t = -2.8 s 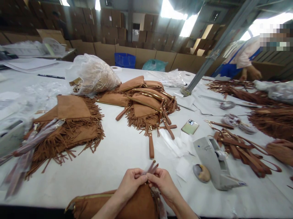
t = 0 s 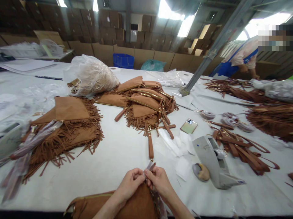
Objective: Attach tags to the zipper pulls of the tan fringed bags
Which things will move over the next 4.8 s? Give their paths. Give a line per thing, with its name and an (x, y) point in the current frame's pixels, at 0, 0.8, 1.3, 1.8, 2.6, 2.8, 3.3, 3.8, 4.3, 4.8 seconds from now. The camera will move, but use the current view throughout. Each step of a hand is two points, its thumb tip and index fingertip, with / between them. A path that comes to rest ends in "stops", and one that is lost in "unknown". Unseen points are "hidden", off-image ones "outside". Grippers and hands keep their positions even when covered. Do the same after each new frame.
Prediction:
tan fringed bag with gold zipper: (114, 206) (143, 193) (142, 193) (141, 193) (114, 205) stops
small clear plastic wrap: (149, 168) (143, 170) (142, 171) (141, 171) (150, 170) (150, 170) (149, 169) (144, 171) (145, 172) (148, 171)
right hand: (145, 168)/(148, 179) (243, 175)/(237, 179) (249, 184)/(243, 185) (252, 208)/(249, 213) (147, 175)/(147, 184) (145, 174)/(147, 181) (145, 174)/(148, 181) (156, 168)/(154, 169) (142, 174)/(143, 177) (145, 169)/(144, 171)

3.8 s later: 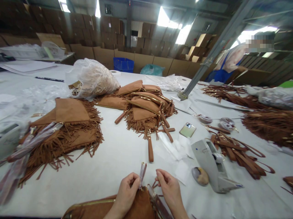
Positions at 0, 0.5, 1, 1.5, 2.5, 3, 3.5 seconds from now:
tan fringed bag with gold zipper: (112, 208) (111, 210) (110, 209) (113, 208) (89, 130) (93, 116) (93, 116)
small clear plastic wrap: (142, 174) (144, 175) (146, 174) (150, 174) (105, 139) (84, 123) (84, 123)
left hand: (141, 176)/(139, 185) (141, 177)/(134, 177) (143, 183)/(137, 175) (134, 218)/(133, 193) (50, 121)/(51, 117) unknown
right hand: (155, 171)/(153, 171) (142, 177)/(142, 180) (144, 172)/(143, 173) (156, 159)/(153, 157) unknown

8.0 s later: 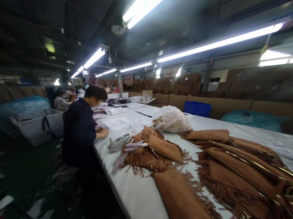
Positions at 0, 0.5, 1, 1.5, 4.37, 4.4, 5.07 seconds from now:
tan fringed bag with gold zipper: (183, 195) (183, 195) (184, 210) (184, 212) (185, 213) (185, 214) (183, 215)

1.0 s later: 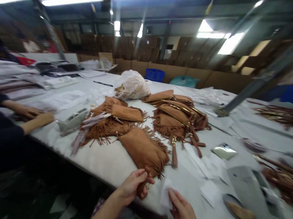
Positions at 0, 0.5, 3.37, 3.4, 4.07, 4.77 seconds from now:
tan fringed bag with gold zipper: (144, 151) (144, 152) (145, 153) (145, 153) (144, 154) (140, 155)
long clear plastic sleeve: (166, 194) (157, 201) (186, 203) (186, 203) (115, 214) (122, 203)
left hand: (149, 172)/(151, 177) (160, 178)/(160, 186) (159, 190)/(160, 197) (159, 190)/(161, 194) (127, 189)/(128, 210) (122, 201)/(119, 216)
right hand: (170, 190)/(163, 190) (159, 197)/(155, 202) (159, 195)/(158, 194) (160, 195)/(159, 195) unknown

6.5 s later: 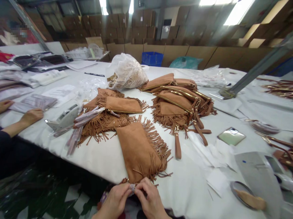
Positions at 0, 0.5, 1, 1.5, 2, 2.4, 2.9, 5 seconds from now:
tan fringed bag with gold zipper: (140, 152) (135, 150) (134, 150) (134, 150) (132, 149) (131, 150) (133, 150) hidden
long clear plastic sleeve: (132, 190) (115, 196) (120, 191) (115, 198) (97, 216) (107, 200) (112, 197) hidden
left hand: (131, 187)/(133, 194) (119, 188)/(120, 197) unknown
right hand: (137, 186)/(136, 191) (127, 179)/(125, 186) (125, 179)/(125, 184) (126, 180)/(127, 195) (114, 184)/(116, 193) (114, 184)/(115, 193) (114, 184)/(115, 195) outside

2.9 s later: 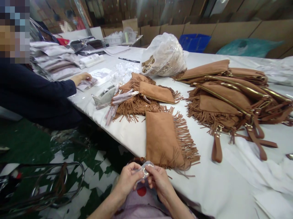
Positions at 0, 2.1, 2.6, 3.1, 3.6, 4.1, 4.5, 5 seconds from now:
long clear plastic sleeve: (143, 173) hidden hidden (146, 179) (146, 182) (147, 183) (142, 193) (148, 187)
right hand: (146, 163)/(145, 172) outside outside unknown

